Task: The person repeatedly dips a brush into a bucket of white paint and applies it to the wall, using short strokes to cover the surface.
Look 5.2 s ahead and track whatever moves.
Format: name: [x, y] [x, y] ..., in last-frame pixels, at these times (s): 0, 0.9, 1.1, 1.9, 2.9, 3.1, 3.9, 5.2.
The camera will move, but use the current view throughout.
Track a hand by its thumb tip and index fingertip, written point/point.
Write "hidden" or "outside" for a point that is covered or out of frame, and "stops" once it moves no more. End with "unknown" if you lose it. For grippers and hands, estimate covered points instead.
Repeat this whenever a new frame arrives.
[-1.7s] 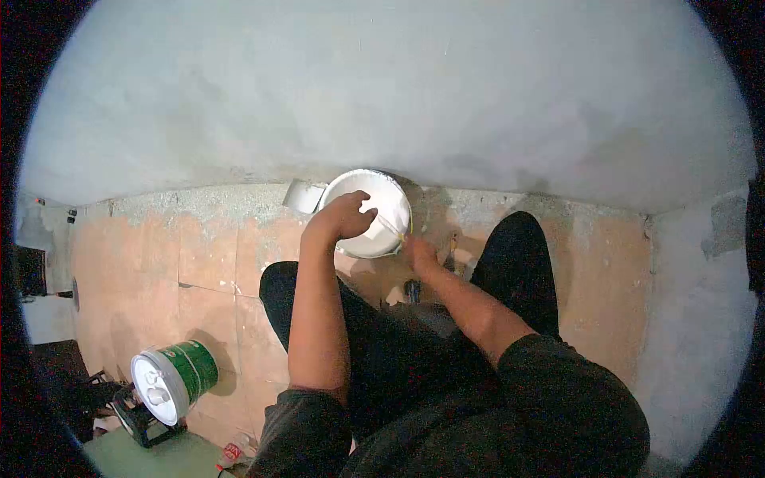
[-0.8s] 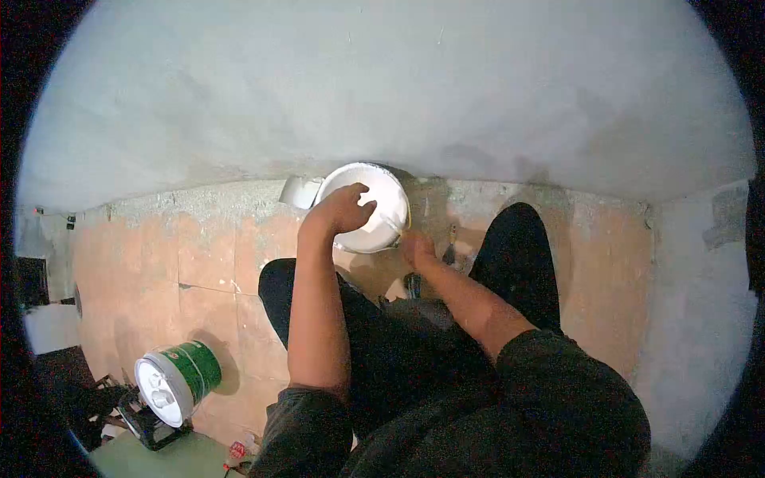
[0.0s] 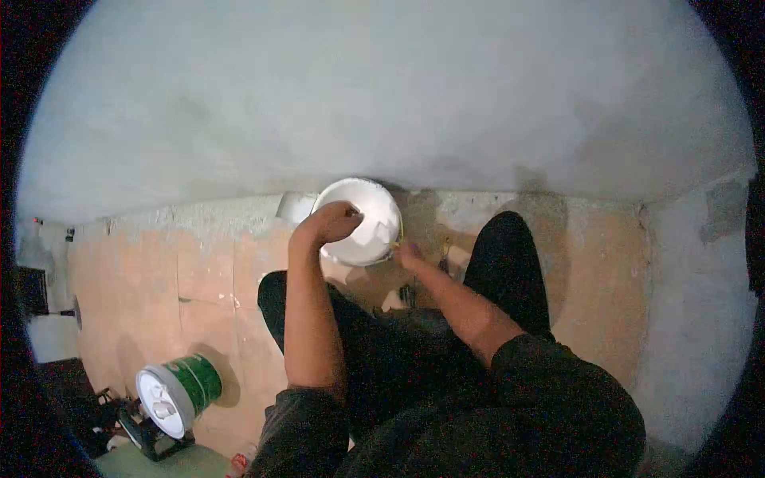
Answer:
paintbrush with yellow and red handle: [388, 239] [559, 167] [548, 170] [554, 147] [514, 137] [525, 121] [492, 135] [538, 95]
left hand: [360, 215]/[351, 216] [338, 231]/[340, 231] [336, 233]/[338, 230] [437, 163]/[453, 158] [446, 205]/[461, 196] [446, 205]/[460, 196] [433, 197]/[444, 188] [437, 204]/[446, 196]
right hand: [390, 246]/[394, 248] [558, 190]/[545, 183] [543, 189]/[531, 182] [560, 166]/[568, 163] [520, 156]/[523, 147] [536, 134]/[541, 131] [505, 144]/[507, 143] [538, 118]/[540, 118]

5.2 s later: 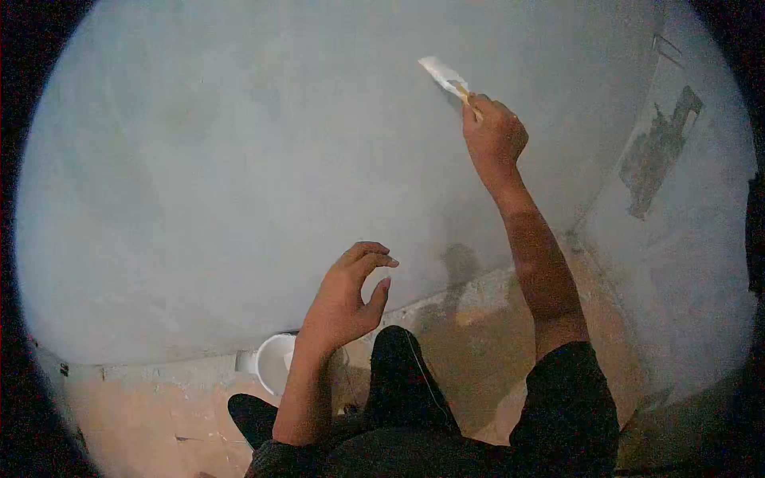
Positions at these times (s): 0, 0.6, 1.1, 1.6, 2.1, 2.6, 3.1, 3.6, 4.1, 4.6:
paintbrush with yellow and red handle: [453, 85] [433, 215] [431, 108] [429, 239] [425, 229] [417, 276] [416, 238] [418, 248] [416, 231] [417, 251]
left hand: [388, 281]/[396, 263] [393, 288]/[401, 271] [394, 294]/[401, 277] [392, 309]/[401, 292] [400, 370]/[406, 360] [399, 343]/[405, 332] [398, 326]/[404, 314] [400, 327]/[406, 315] [395, 328]/[402, 317] [396, 335]/[402, 324]
right hand: [468, 111]/[470, 111] [444, 212]/[444, 211] [444, 132]/[447, 132] [435, 238]/[442, 242] [428, 245]/[434, 254] [418, 274]/[419, 280] [418, 245]/[413, 256] [420, 247]/[418, 257] [417, 239]/[413, 250] [418, 251]/[418, 260]

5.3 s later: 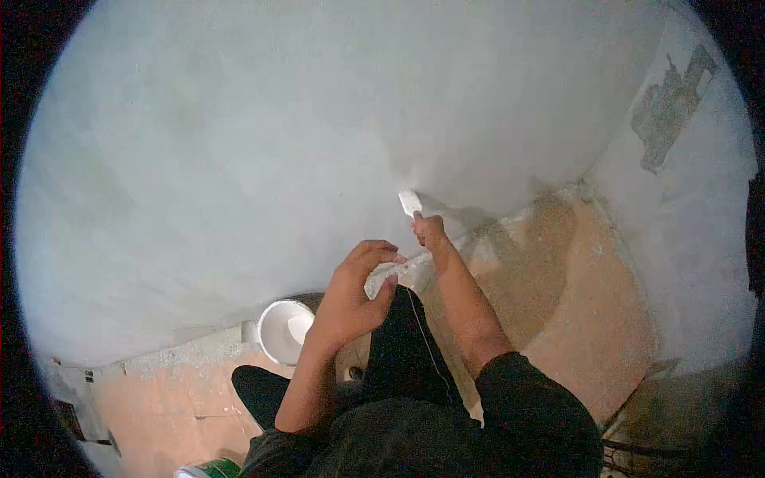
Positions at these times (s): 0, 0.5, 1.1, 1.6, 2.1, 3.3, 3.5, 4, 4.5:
paintbrush with yellow and red handle: [414, 209] [428, 126] [418, 204] [417, 135] [407, 205] [418, 161] [422, 92] [414, 152] [414, 191]
left hand: [391, 275]/[402, 255] [400, 276]/[410, 257] [396, 289]/[404, 271] [410, 288]/[419, 269] [393, 281]/[402, 261] [385, 303]/[392, 285] stops
right hand: [411, 204]/[412, 221] [432, 134]/[426, 155] [419, 200]/[420, 214] [419, 145]/[415, 163] [402, 207]/[405, 219] [428, 169]/[430, 160] [438, 105]/[440, 95] [422, 176]/[420, 162] [421, 194]/[421, 190]

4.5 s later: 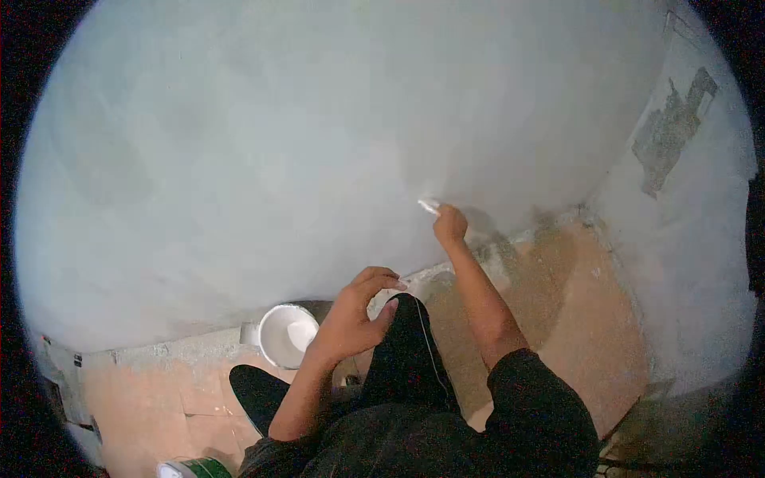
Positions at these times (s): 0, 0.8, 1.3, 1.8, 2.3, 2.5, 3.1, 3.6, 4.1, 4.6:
paintbrush with yellow and red handle: [433, 210] [444, 181] [445, 170] [445, 88] [358, 214] [373, 230] [388, 239] [387, 256] [362, 259] [356, 272]
right hand: [440, 214]/[440, 210] [447, 186]/[437, 191] [446, 172]/[448, 178] [460, 100]/[446, 107] [375, 218]/[364, 227] [387, 238]/[378, 247] [398, 245]/[393, 255] [403, 260]/[401, 260] [364, 258]/[369, 258] [351, 272]/[358, 272]

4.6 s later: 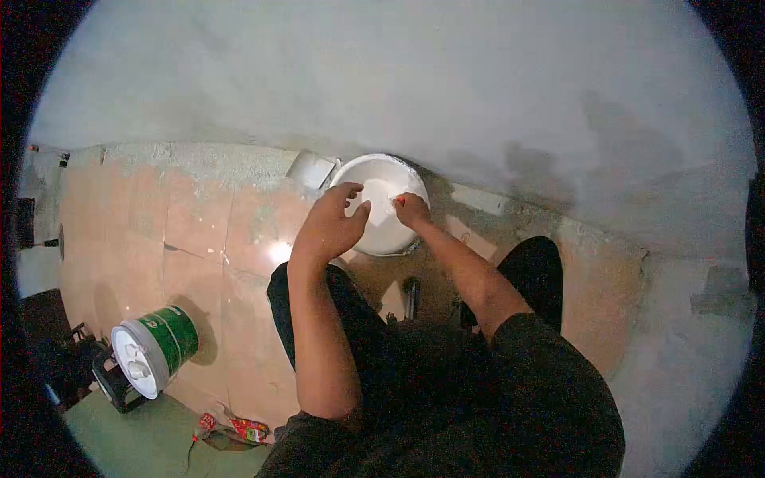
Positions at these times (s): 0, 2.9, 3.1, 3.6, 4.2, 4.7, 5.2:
paintbrush with yellow and red handle: [396, 202] [412, 229] [408, 227] [414, 231] [414, 227] stops
left hand: [366, 204]/[358, 189] [393, 207]/[382, 194] stops
right hand: [391, 201]/[398, 202] [417, 242]/[418, 244] [415, 243]/[419, 245] [427, 238]/[420, 243] [419, 238]/[422, 244] [420, 241]/[420, 244] [422, 236]/[421, 236]

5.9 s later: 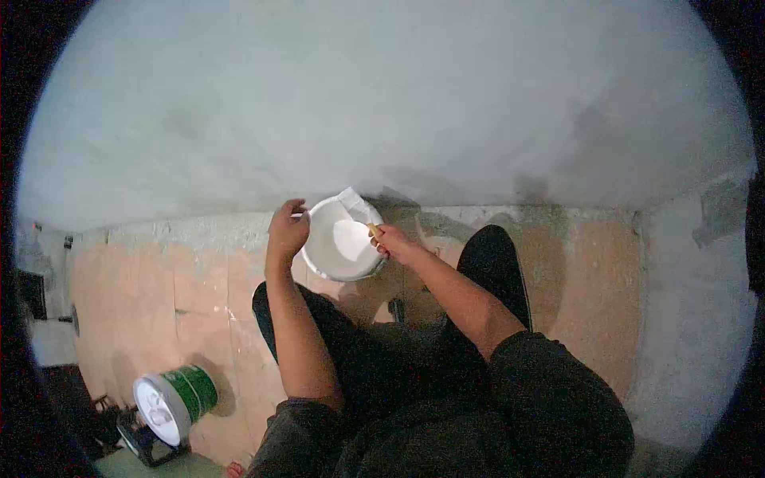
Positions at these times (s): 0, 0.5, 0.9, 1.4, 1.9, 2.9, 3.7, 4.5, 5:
paintbrush with yellow and red handle: [365, 216] [460, 194] [561, 230] [556, 225] [564, 150] [545, 109] [536, 96] [602, 27] [516, 118]
left hand: [305, 213]/[302, 202] [311, 231]/[310, 221] [349, 243]/[352, 233] [399, 227]/[404, 213] [475, 264]/[489, 246] [517, 201]/[532, 183] [526, 184]/[543, 170] [524, 188]/[543, 173] [531, 192]/[548, 178]
right hand: [373, 229]/[369, 237] [455, 224]/[451, 219] [550, 243]/[545, 236] [549, 242]/[543, 232] [559, 178]/[565, 162] [551, 121]/[550, 118] [539, 117]/[539, 106] [609, 43]/[607, 40] [520, 131]/[515, 123]

